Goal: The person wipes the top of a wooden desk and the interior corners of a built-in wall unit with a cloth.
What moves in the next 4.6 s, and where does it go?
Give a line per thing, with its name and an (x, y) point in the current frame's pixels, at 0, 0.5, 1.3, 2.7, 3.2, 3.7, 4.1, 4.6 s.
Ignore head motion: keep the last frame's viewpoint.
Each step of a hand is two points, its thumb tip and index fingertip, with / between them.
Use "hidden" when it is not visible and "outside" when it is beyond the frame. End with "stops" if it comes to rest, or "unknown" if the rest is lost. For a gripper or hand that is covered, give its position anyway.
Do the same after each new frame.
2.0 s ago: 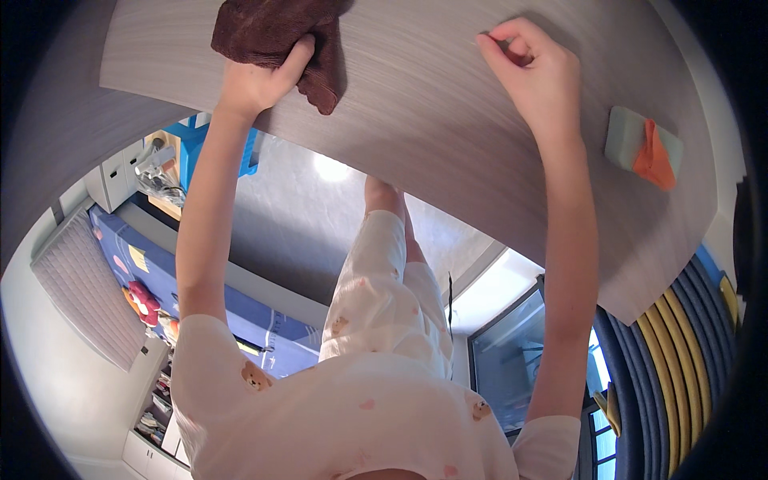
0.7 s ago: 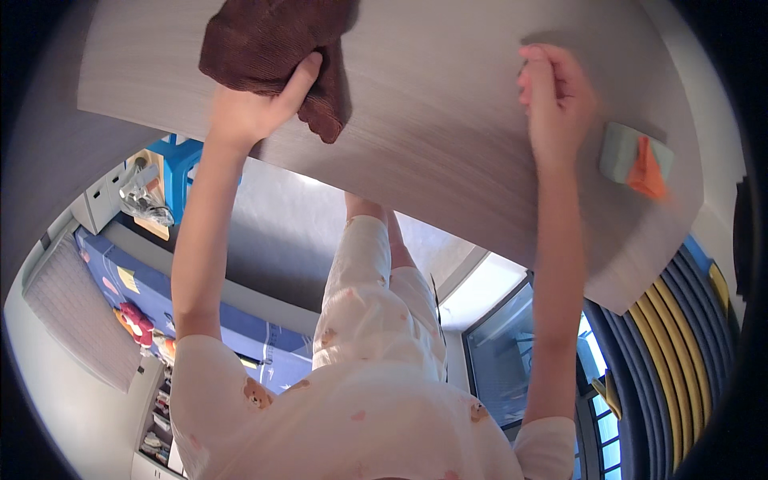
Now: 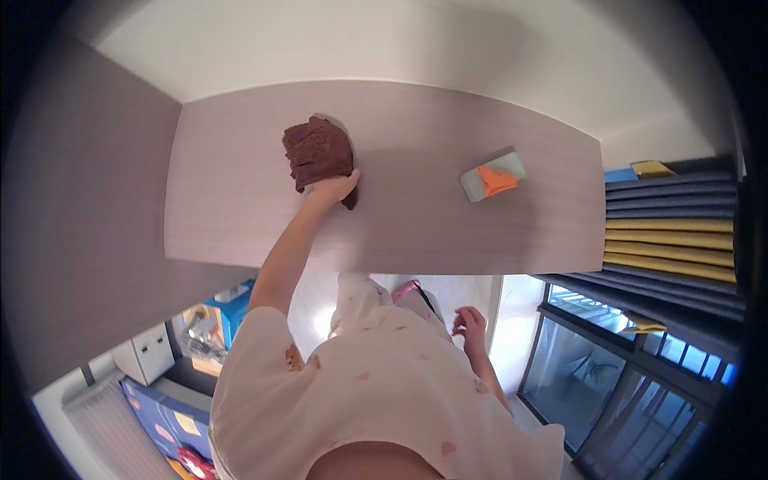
brown cleaning cloth: (319, 152) (359, 107) (413, 128) (384, 186) (399, 104) (428, 151) (426, 248) (360, 214)
pale green tissue box with orange top: (493, 176) (493, 176) (493, 176) (483, 175) (528, 235) (538, 292) (515, 323) (516, 321)
left hand: (361, 171)/(342, 158) (395, 130)/(385, 107) (426, 168)/(431, 143) (432, 202)/(409, 185) (433, 126)/(415, 108) (445, 196)/(445, 166) (434, 295)/(440, 271) (352, 243)/(356, 226)
right hand: (464, 311)/(457, 315) (432, 363)/(429, 361) (443, 348)/(440, 347) (478, 189)/(461, 159) (518, 262)/(530, 226) (523, 312)/(544, 287) (497, 338)/(519, 311) (495, 336)/(518, 314)

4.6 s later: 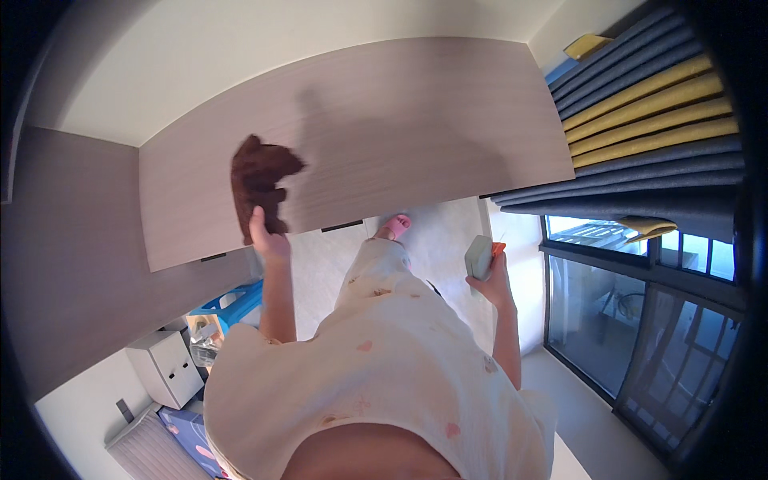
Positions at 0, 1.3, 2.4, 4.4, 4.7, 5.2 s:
brown cleaning cloth: (260, 180) (400, 68) (446, 251) (450, 168) (374, 130) (369, 109)
pale green tissue box with orange top: (482, 257) (503, 291) (517, 296) (551, 246) (553, 250) (550, 227)
left hand: (258, 206)/(263, 192) (420, 102)/(418, 79) (409, 248)/(430, 240) (481, 203)/(475, 181) (422, 133)/(395, 125) (414, 128)/(385, 111)
right hand: (471, 281)/(493, 251) (486, 300)/(513, 284) (506, 312)/(525, 288) (546, 266)/(562, 234) (546, 270)/(563, 238) (546, 245)/(558, 217)

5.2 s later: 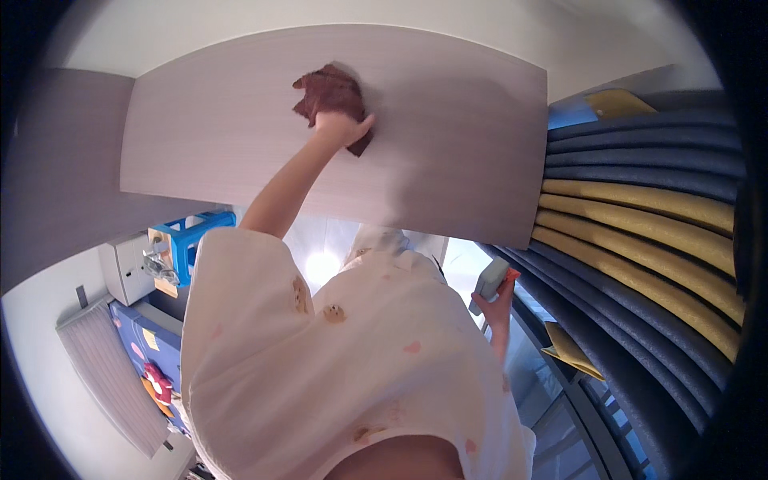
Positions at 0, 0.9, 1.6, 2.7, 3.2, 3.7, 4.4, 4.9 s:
brown cleaning cloth: (332, 96) (330, 86) (310, 119) (337, 69) (336, 78) (371, 44) (427, 81) (419, 172)
pale green tissue box with orange top: (493, 281) (485, 264) (500, 268) (495, 261) (486, 255) (484, 290) (455, 330) (458, 334)
left hand: (373, 128)/(352, 101) (360, 105)/(346, 88) (349, 141)/(334, 141) (376, 99)/(349, 105) (379, 115)/(351, 108) (418, 61)/(396, 62) (449, 126)/(441, 109) (442, 223)/(444, 199)
right hand: (476, 298)/(507, 274) (466, 283)/(499, 258) (479, 286)/(514, 261) (473, 280)/(510, 255) (467, 275)/(497, 246) (464, 304)/(497, 288) (436, 346)/(465, 329) (439, 349)/(469, 331)

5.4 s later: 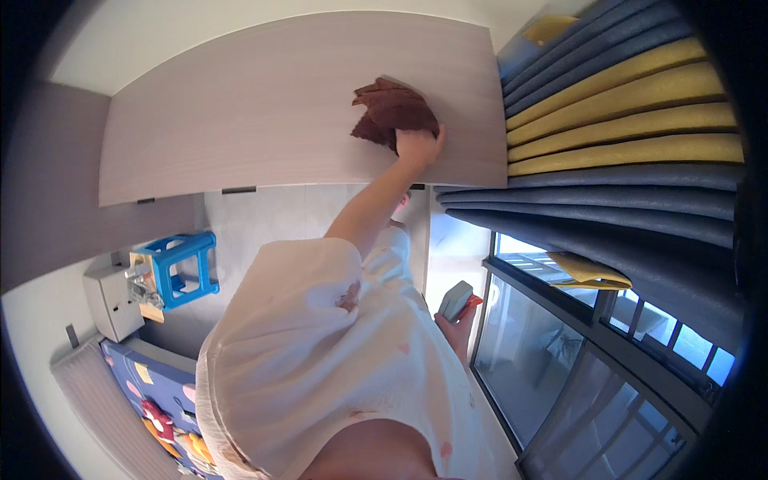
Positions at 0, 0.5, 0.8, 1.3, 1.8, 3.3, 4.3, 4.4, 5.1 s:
brown cleaning cloth: (392, 112) (386, 42) (392, 37) (444, 34) (462, 45) (422, 225) (203, 126) (205, 128) (205, 144)
pale green tissue box with orange top: (457, 301) (466, 281) (469, 278) (457, 270) (443, 297) (451, 301) (457, 39) (458, 37) (465, 35)
left hand: (445, 130)/(427, 114) (431, 49)/(412, 42) (439, 48)/(421, 46) (465, 60)/(459, 48) (467, 81)/(465, 70) (388, 205)/(429, 204) (171, 150)/(194, 122) (173, 155)/(194, 127) (239, 192)/(215, 161)
right hand: (438, 318)/(466, 300) (449, 289)/(476, 278) (452, 287)/(477, 278) (439, 284)/(469, 273) (427, 307)/(455, 300) (436, 313)/(467, 295) (467, 61)/(458, 29) (467, 60)/(458, 28) (369, 67)/(367, 59)

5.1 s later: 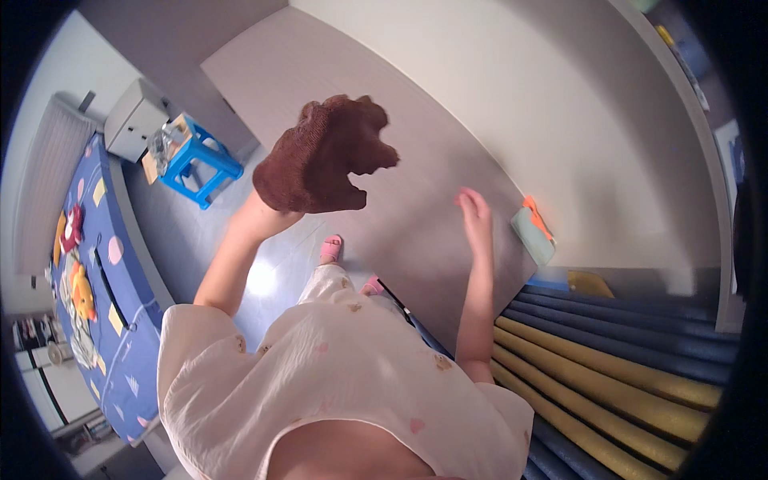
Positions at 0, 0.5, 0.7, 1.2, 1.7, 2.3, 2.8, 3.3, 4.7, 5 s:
brown cleaning cloth: (324, 156) (300, 202) (271, 200) (273, 149) (422, 130) (420, 101) (419, 96) (414, 93) (419, 99) (418, 98)
left hand: (312, 208)/(320, 175) (314, 219)/(317, 187) (279, 208)/(293, 184) (270, 131)/(283, 128) (248, 130)/(262, 134) (248, 104)/(254, 109) (293, 106)/(303, 126) (282, 124)/(290, 141) (227, 127)/(237, 134) (233, 130)/(242, 138)
right hand: (458, 200)/(462, 192) (383, 200)/(321, 168) (333, 203)/(297, 172) (287, 153)/(280, 144) (409, 103)/(402, 113) (410, 75)/(417, 77) (415, 69)/(416, 71) (408, 69)/(412, 71) (410, 87)/(422, 91) (409, 69)/(412, 72)

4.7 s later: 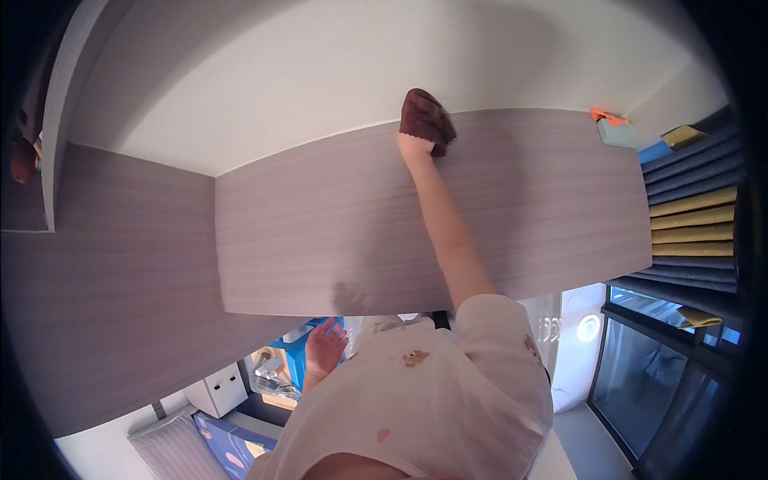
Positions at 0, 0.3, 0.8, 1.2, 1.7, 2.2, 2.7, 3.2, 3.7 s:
brown cleaning cloth: (427, 121) (426, 121) (424, 122) (412, 112) (450, 128) (498, 127) (479, 120) (474, 118) (481, 110)
left hand: (320, 328)/(333, 321) (328, 325)/(342, 320) (327, 327)/(340, 321) (332, 323)/(345, 316) (336, 315)/(350, 309) (336, 315)/(348, 311) (351, 309)/(364, 305) (358, 305)/(372, 299) (361, 324)/(372, 317)
right hand: (408, 120)/(420, 111) (386, 106)/(390, 106) (400, 115)/(406, 114) (406, 94)/(409, 100) (437, 131)/(433, 140) (475, 104)/(479, 111) (450, 91)/(449, 93) (445, 93)/(440, 99) (453, 86)/(446, 92)

